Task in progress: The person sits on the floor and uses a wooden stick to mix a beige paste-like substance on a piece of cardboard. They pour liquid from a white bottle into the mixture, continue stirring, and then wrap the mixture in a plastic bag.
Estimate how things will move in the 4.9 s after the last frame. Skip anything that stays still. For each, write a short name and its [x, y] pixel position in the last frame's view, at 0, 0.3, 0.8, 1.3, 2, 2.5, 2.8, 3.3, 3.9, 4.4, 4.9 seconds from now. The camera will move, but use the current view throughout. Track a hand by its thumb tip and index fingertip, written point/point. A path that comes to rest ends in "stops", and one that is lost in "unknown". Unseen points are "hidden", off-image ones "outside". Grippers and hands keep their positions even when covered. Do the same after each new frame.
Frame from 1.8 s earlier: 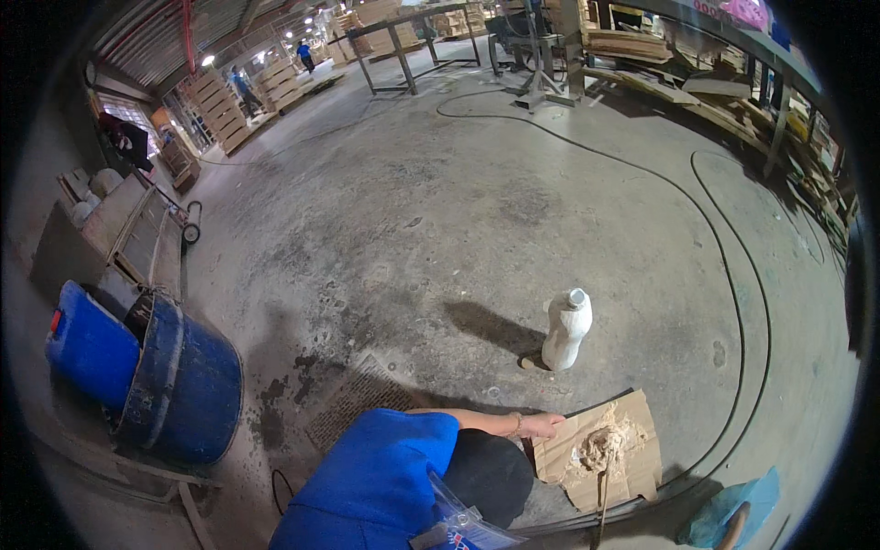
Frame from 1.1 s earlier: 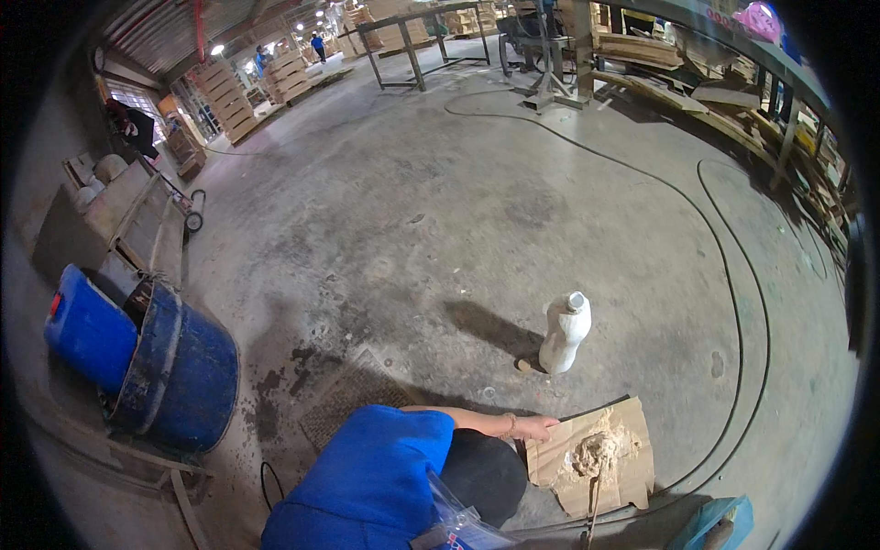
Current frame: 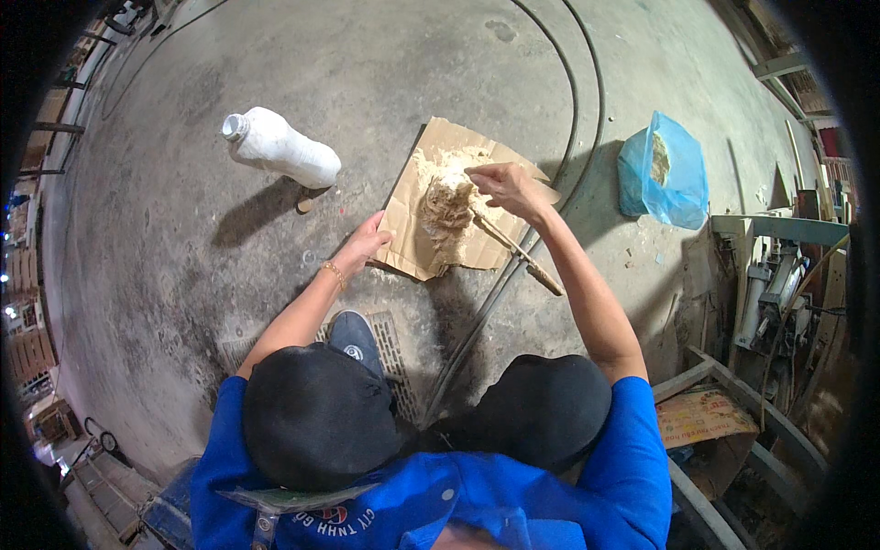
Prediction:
brown cardboard sheet: [454, 199] [456, 198] [448, 193] [452, 192] [458, 187] [454, 188] [450, 183] [452, 183] [426, 190] [430, 188] [437, 188]
wooden stirring stick: [516, 249] [516, 249] [487, 228] [507, 232] [521, 212] [514, 222] [508, 215] [510, 216] [481, 224] [497, 233] [523, 207]
lump of beige paste: [447, 201] [447, 201] [442, 186] [447, 184] [449, 183] [451, 183] [451, 178] [450, 178] [427, 187] [438, 183] [438, 181]
left hand: [397, 233]/[401, 212] [393, 234]/[398, 213] [393, 231]/[395, 213] [396, 232]/[400, 213] [399, 234]/[403, 216] [405, 231]/[410, 210] [404, 231]/[409, 208] [404, 228]/[405, 207] [382, 237]/[387, 213] stops
right hand: [476, 177]/[473, 173] [500, 207]/[502, 202] [507, 253]/[501, 234] [514, 246]/[505, 226] [536, 233]/[529, 217] [523, 226]/[520, 228] [518, 222]/[517, 227] [517, 230]/[515, 219] [489, 247]/[484, 229] [516, 266]/[508, 231] [529, 227]/[519, 204]

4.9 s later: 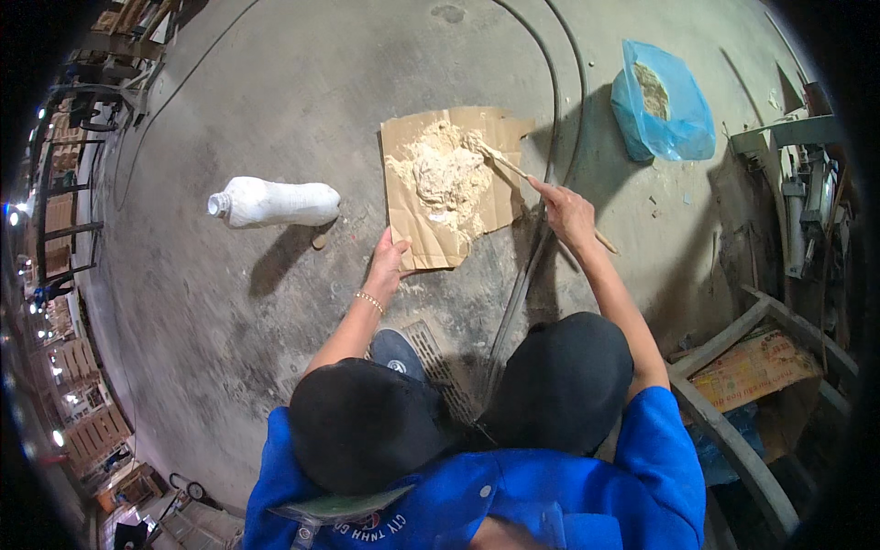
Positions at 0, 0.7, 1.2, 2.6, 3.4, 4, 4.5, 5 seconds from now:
brown cardboard sheet: [451, 184] [449, 185] [460, 171] [469, 182] [470, 185] [471, 188] [476, 187] [496, 185]
wooden stirring stick: [533, 183] [508, 190] [518, 203] [546, 207] [532, 243] [545, 234] [530, 243] [538, 226]
lump of beige paste: [445, 179] [433, 176] [451, 179] [465, 179] [460, 193] [459, 192] [464, 191] [477, 192]
left hand: [408, 239]/[405, 222] [407, 240]/[406, 221] [419, 230]/[415, 213] [428, 237]/[429, 213] [420, 241]/[418, 221] [419, 244]/[420, 226] [423, 239]/[424, 223] [445, 245]/[442, 209]
right hand: [546, 201]/[529, 181] [519, 199]/[502, 183] [532, 217]/[519, 200] [569, 217]/[560, 207] [548, 251]/[531, 235] [554, 242]/[541, 231] [548, 250]/[532, 237] [550, 234]/[538, 224]

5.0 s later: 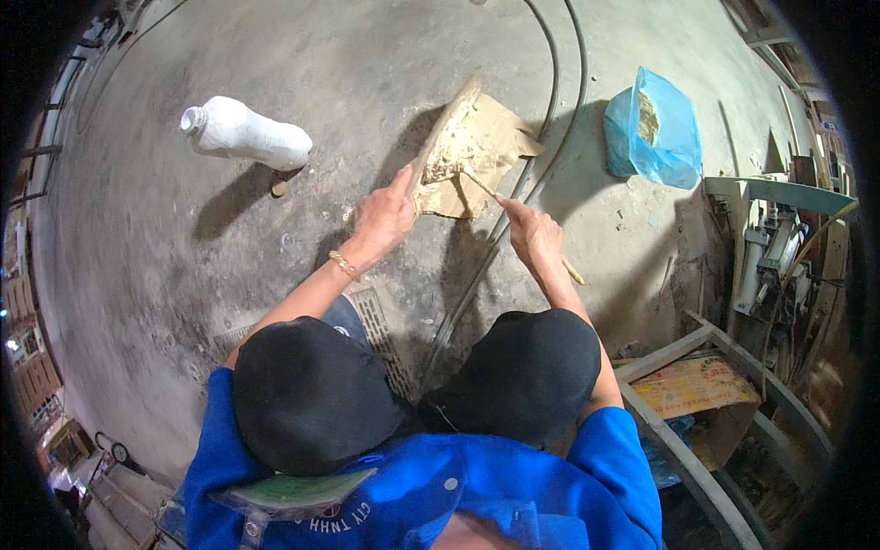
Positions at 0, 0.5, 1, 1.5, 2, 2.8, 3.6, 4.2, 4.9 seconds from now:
brown cardboard sheet: [470, 154] [439, 178] [437, 178] [434, 180] [429, 177] [428, 179] [434, 164] stops
wooden stirring stick: [503, 202] [514, 217] [504, 217] [501, 212] [493, 206] [488, 213] [477, 218] [511, 188] [525, 194]
lump of beige paste: [448, 157] [436, 175] [433, 175] [430, 175] [433, 167] [433, 179] [437, 165] [448, 164] [447, 161]
left hand: [406, 203]/[410, 166] [450, 283]/[451, 295] [416, 104]/[421, 109] [408, 131]/[416, 122] [366, 159]/[372, 151] [369, 179]/[368, 175] [375, 200]/[378, 194] stops
right hand: [515, 212]/[504, 200] [524, 229]/[512, 216] [516, 233]/[501, 217] [512, 226]/[500, 211] [508, 218]/[491, 202] [499, 222]/[489, 211] [491, 236]/[481, 220] [513, 203]/[506, 188] [533, 211]/[526, 198]

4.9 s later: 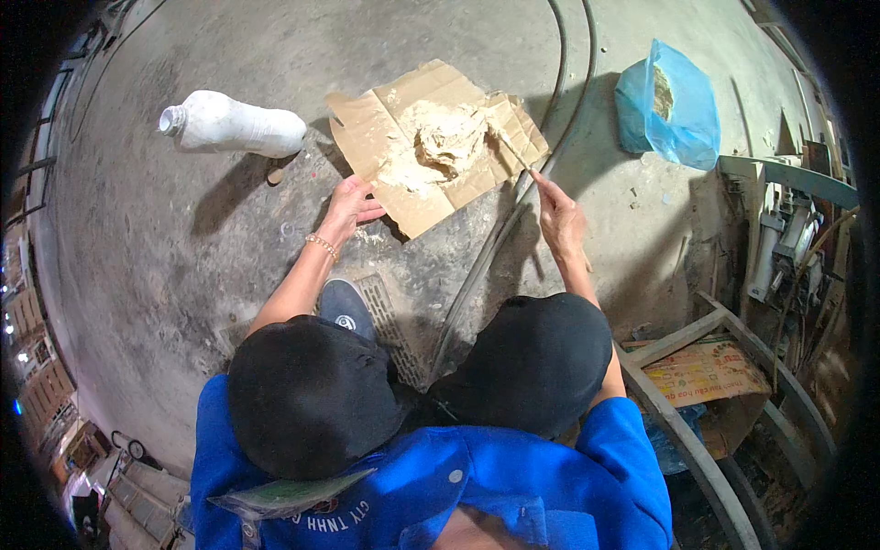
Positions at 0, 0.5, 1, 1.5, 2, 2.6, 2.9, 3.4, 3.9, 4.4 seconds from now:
wooden stirring stick: [531, 170] [488, 184] [514, 178] [515, 182] [518, 174] [507, 171] [498, 208] [505, 198] [512, 193] [511, 192]
right hand: [540, 189]/[532, 175] [497, 206]/[488, 187] [529, 192]/[520, 179] [529, 198]/[520, 186] [533, 192]/[522, 179] [512, 187]/[503, 172] [511, 214]/[497, 202] [512, 208]/[501, 192] [522, 211]/[513, 197] [520, 207]/[509, 193]

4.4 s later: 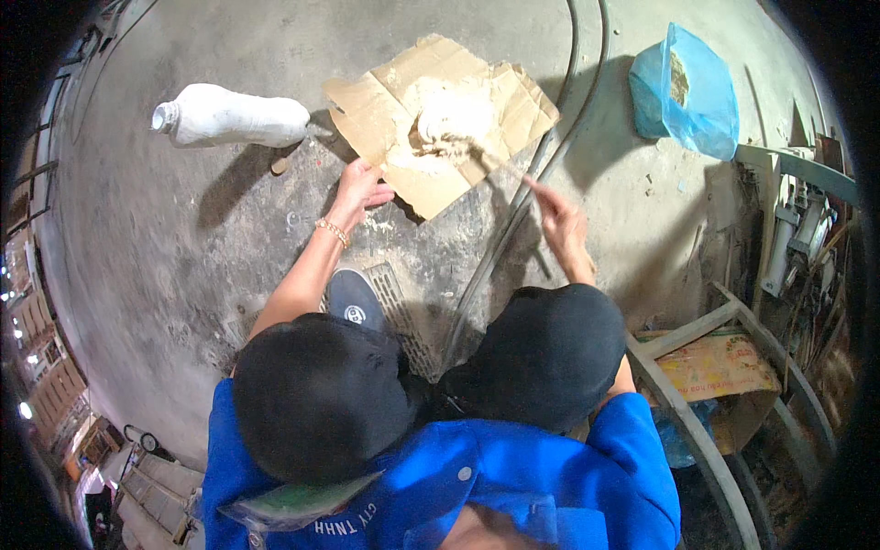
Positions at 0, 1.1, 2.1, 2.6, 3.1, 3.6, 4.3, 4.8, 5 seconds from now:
wooden stirring stick: [525, 179] [525, 159] [492, 202] [526, 158] [497, 163] [486, 171] [503, 180] [502, 193] [502, 193]
lump of beige paste: [448, 118] [445, 119] [429, 134] [429, 121] [440, 125] [453, 123] [437, 134] stops
small brown bottle cap: [279, 166] [279, 166] [279, 166] [279, 166] [279, 166] [279, 166] [279, 166] [270, 176] [179, 182]
left hand: [385, 166]/[387, 163] [386, 164]/[389, 163] [386, 165]/[389, 162] [385, 164]/[388, 162] [388, 162]/[393, 156] [380, 165]/[382, 162] [358, 166]/[357, 163] [283, 169]/[267, 162] [199, 163]/[198, 162]
right hand: [535, 194]/[523, 180] [535, 175]/[527, 160] [508, 204]/[497, 192] [550, 178]/[538, 155] [512, 179]/[505, 164] [500, 184]/[488, 169] [524, 193]/[514, 172] [557, 213]/[552, 190] [579, 231]/[576, 210]

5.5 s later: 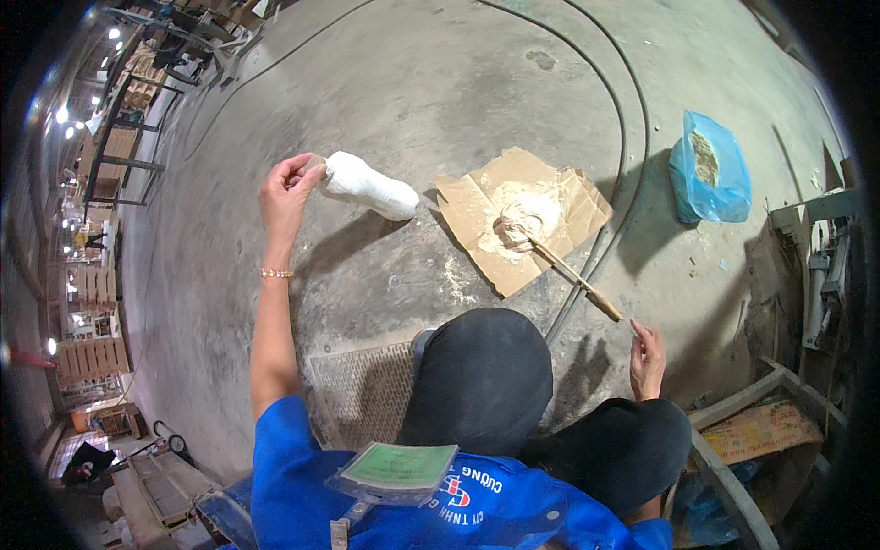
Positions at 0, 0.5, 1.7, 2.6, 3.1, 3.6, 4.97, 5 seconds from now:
small brown bottle cap: [315, 165] [302, 166] hidden hidden hidden hidden [283, 190] [283, 190]
crumpled blue plastic bag: hidden hidden [727, 484] [717, 502] [717, 500] [712, 520] hidden hidden
left hand: [321, 166]/[313, 157] [309, 166]/[303, 150] [289, 153]/[270, 136] [396, 124]/[396, 103] [413, 133]/[418, 112] [450, 141]/[457, 120] [524, 309]/[530, 305] [514, 299]/[521, 296]
right hand: [638, 339]/[636, 321] [643, 364]/[642, 345] [726, 461]/[723, 466] [749, 526]/[756, 518] [739, 499]/[745, 494] [712, 457]/[721, 453] [599, 319]/[591, 323] [601, 325]/[595, 330]

